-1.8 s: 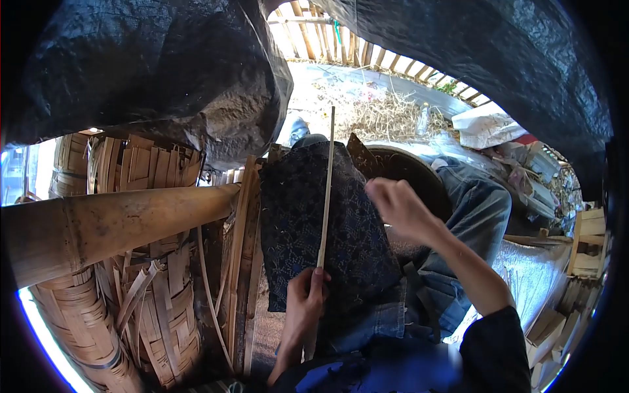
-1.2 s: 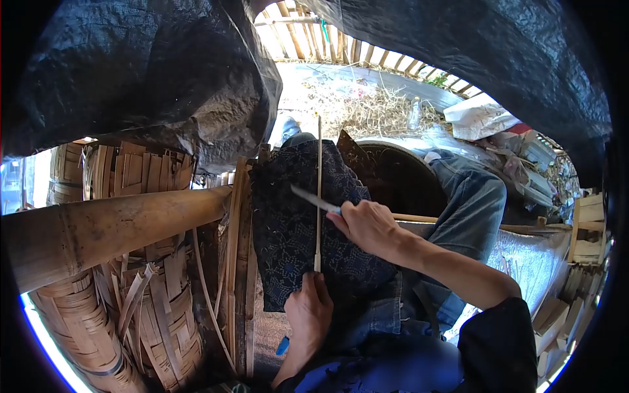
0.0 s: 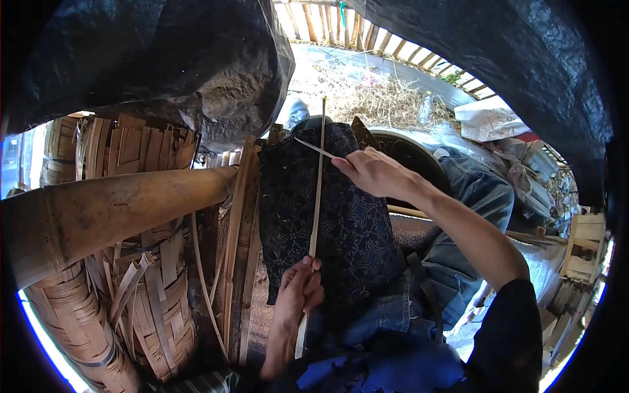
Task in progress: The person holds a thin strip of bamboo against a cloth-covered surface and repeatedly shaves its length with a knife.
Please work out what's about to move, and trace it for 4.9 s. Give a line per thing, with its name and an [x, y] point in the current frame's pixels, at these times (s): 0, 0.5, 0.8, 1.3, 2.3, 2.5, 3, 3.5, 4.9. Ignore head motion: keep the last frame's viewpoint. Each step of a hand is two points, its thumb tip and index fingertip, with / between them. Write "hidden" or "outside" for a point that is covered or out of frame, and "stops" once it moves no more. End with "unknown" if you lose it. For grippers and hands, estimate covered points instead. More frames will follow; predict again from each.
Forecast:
thin bamboo strip: [316, 228] [313, 233] [320, 228] [330, 240] [313, 222] [322, 226] [320, 224] [323, 227] [329, 219]
knife with blue handle: [332, 156] [336, 205] [338, 239] [336, 204] [346, 210] [341, 190] [344, 209] [343, 204] [353, 208]
left hand: [305, 257]/[319, 267] [310, 262]/[322, 274] [317, 255]/[325, 267] [325, 262]/[332, 270] [311, 224]/[321, 234] [322, 227]/[331, 236] [319, 229]/[328, 239] [322, 235]/[332, 245] [327, 226]/[337, 236]
right hand: [338, 161]/[361, 177] [353, 142]/[358, 147] [347, 247]/[371, 248] [336, 216]/[355, 220] [348, 214]/[367, 224] [346, 194]/[364, 210] [349, 212]/[369, 227] [347, 204]/[369, 222] [357, 211]/[375, 225]

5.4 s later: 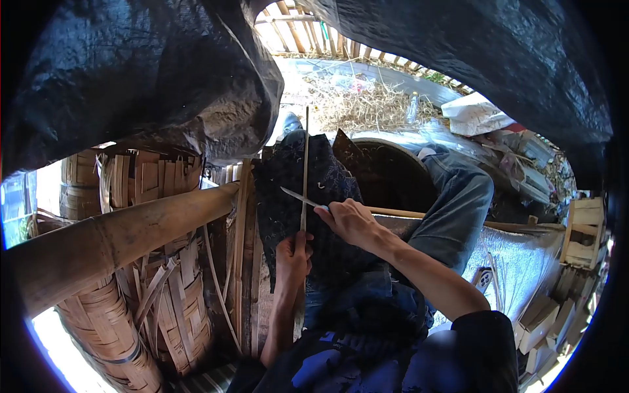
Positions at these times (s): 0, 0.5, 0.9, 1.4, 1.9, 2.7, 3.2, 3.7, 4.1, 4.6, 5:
thin bamboo strip: [304, 224] [310, 221] [313, 224] [311, 230] [310, 234] [310, 238] [310, 224] stops
knife with blue handle: [316, 205] [325, 206] [327, 212] [325, 189] [325, 153] [327, 179] [337, 209] [333, 221] [321, 201] [323, 174] [328, 198]
left hand: [300, 230]/[312, 239] [310, 227]/[313, 228] [309, 231]/[312, 234] [306, 243]/[310, 246] [304, 255]/[307, 256] [304, 257]/[307, 259] [304, 238]/[311, 239] [306, 232]/[317, 235] [303, 239]/[317, 241] [297, 244]/[311, 244] [300, 243]/[313, 244]
right hand: [318, 208]/[339, 221] [330, 210]/[345, 217] [332, 213]/[348, 221] [328, 198]/[343, 207] [327, 160]/[339, 169] [331, 191]/[347, 195] [348, 212]/[359, 211] [339, 229]/[356, 228] [325, 210]/[342, 215] [328, 184]/[342, 194] [332, 205]/[348, 211]

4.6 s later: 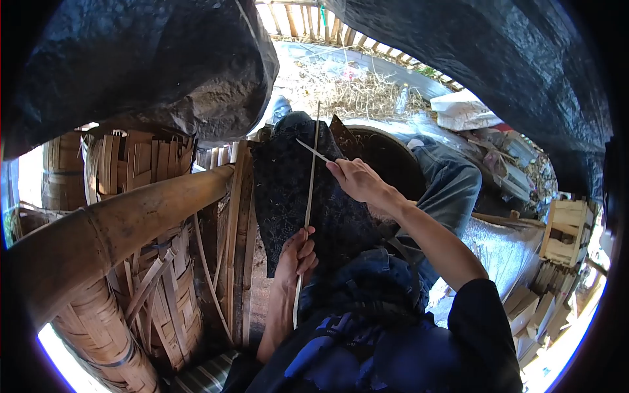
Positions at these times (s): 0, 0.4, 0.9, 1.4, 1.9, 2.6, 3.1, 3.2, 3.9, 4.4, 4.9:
thin bamboo strip: [309, 214] [311, 212] [309, 208] [314, 213] [311, 211] [311, 213] [311, 215] [310, 213] [308, 217] [303, 217] [305, 229]
knife with blue handle: [325, 159] [330, 183] [332, 209] [330, 203] [325, 198] [322, 189] [330, 194] [328, 191] [323, 173] [321, 195] [322, 203]
left hand: [299, 229]/[313, 229] [303, 229]/[317, 230] [303, 224]/[316, 226] [309, 228]/[322, 231] [309, 223]/[320, 227] [310, 227]/[322, 230] [308, 226]/[320, 229] [308, 228]/[321, 232] [301, 242]/[315, 245] [292, 247]/[300, 243] [296, 260]/[310, 263]
right hand: [331, 170]/[342, 180] [334, 190]/[348, 196] [335, 212]/[351, 215] [335, 209]/[352, 216] [329, 205]/[347, 210] [327, 194]/[346, 204] [334, 202]/[351, 206] [334, 193]/[350, 199] [329, 179]/[342, 186] [325, 200]/[343, 207] [330, 123]/[339, 134]

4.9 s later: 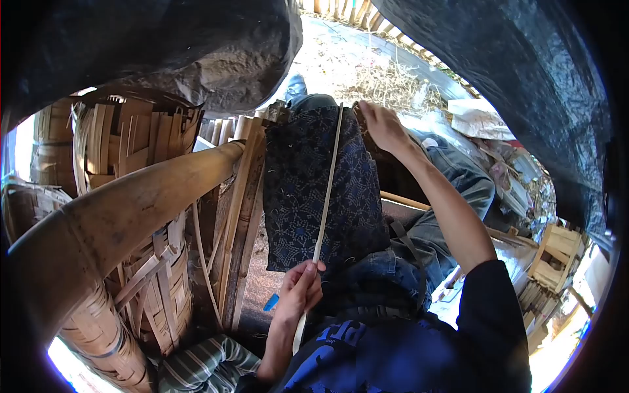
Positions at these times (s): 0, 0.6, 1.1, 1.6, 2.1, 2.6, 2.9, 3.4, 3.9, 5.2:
thin bamboo strip: [322, 228] [330, 197] [337, 205] [325, 212] [342, 191] [329, 189] [330, 189] [328, 192] [330, 195] [322, 217]
knife with blue handle: [342, 200] [342, 210] [352, 192] [363, 142] [369, 118] [346, 172] [341, 110] [344, 189] [343, 172] [342, 119]
left hand: [310, 262]/[324, 266] [329, 235]/[328, 231] [335, 235]/[333, 234] [319, 241]/[325, 247] [332, 197]/[342, 208] [324, 199]/[333, 205] [324, 203]/[333, 210] [325, 207]/[332, 219] [326, 205]/[333, 218] [316, 240]/[324, 250]
right hand: [359, 113]/[365, 126] [344, 216]/[364, 218] [356, 200]/[369, 211] [355, 143]/[360, 161] [367, 124]/[357, 145] [353, 177]/[367, 188] [346, 117]/[356, 130] [352, 195]/[366, 199] [348, 183]/[364, 190] [343, 126]/[357, 143]

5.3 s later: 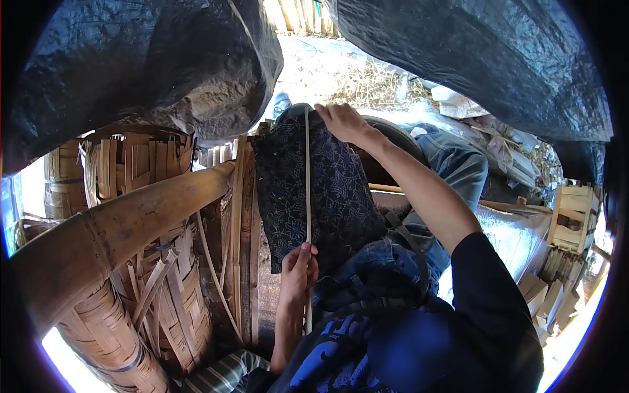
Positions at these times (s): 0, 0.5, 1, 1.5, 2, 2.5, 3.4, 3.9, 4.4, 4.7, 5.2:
thin bamboo strip: [309, 218] [312, 207] [312, 208] [313, 205] [316, 194] [315, 196] [312, 195] [311, 191] [309, 183] [310, 181] [310, 191]
knife with blue handle: [316, 108] [328, 192] [327, 171] [324, 100] [336, 202] [323, 143] [334, 195] [327, 196] [322, 187] [313, 176] [325, 183]
left hand: [305, 242]/[316, 249] [307, 216]/[317, 217] [307, 222]/[317, 222] [310, 228]/[318, 229] [316, 213]/[322, 217] [315, 216]/[319, 218] [312, 205]/[322, 218] stops
right hand: [318, 113]/[331, 126] [334, 196]/[351, 201] [334, 174]/[349, 179] [332, 114]/[331, 109] [344, 208]/[357, 210] [328, 149]/[343, 158] [343, 202]/[356, 203] [331, 203]/[348, 203] [324, 193]/[342, 194] [316, 183]/[335, 187] [328, 188]/[347, 191]

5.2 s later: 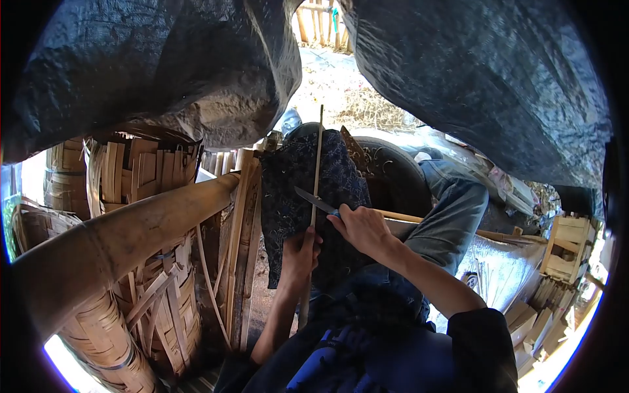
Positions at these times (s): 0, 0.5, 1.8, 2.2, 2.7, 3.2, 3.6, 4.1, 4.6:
thin bamboo strip: [313, 216] [316, 235] [313, 232] [322, 234] [314, 222] [318, 228] [317, 228] [315, 238] [317, 226]
knife with blue handle: [329, 209] [333, 214] [339, 217] [341, 159] [336, 209] [322, 189] [338, 208] [332, 167] [341, 197]
left hand: [312, 229]/[321, 245] [313, 245]/[322, 259] [305, 242]/[312, 249] [313, 255]/[317, 264] [311, 236]/[319, 252] [315, 240]/[323, 254] [313, 239]/[323, 254] [311, 262]/[320, 278] [310, 239]/[317, 248]
right hand: [331, 215]/[350, 219] [337, 221]/[353, 224] [340, 223]/[359, 226] [343, 165]/[355, 178] [344, 214]/[358, 219] [326, 193]/[343, 199] [340, 210]/[358, 216] [333, 173]/[350, 183] [350, 202]/[360, 210]

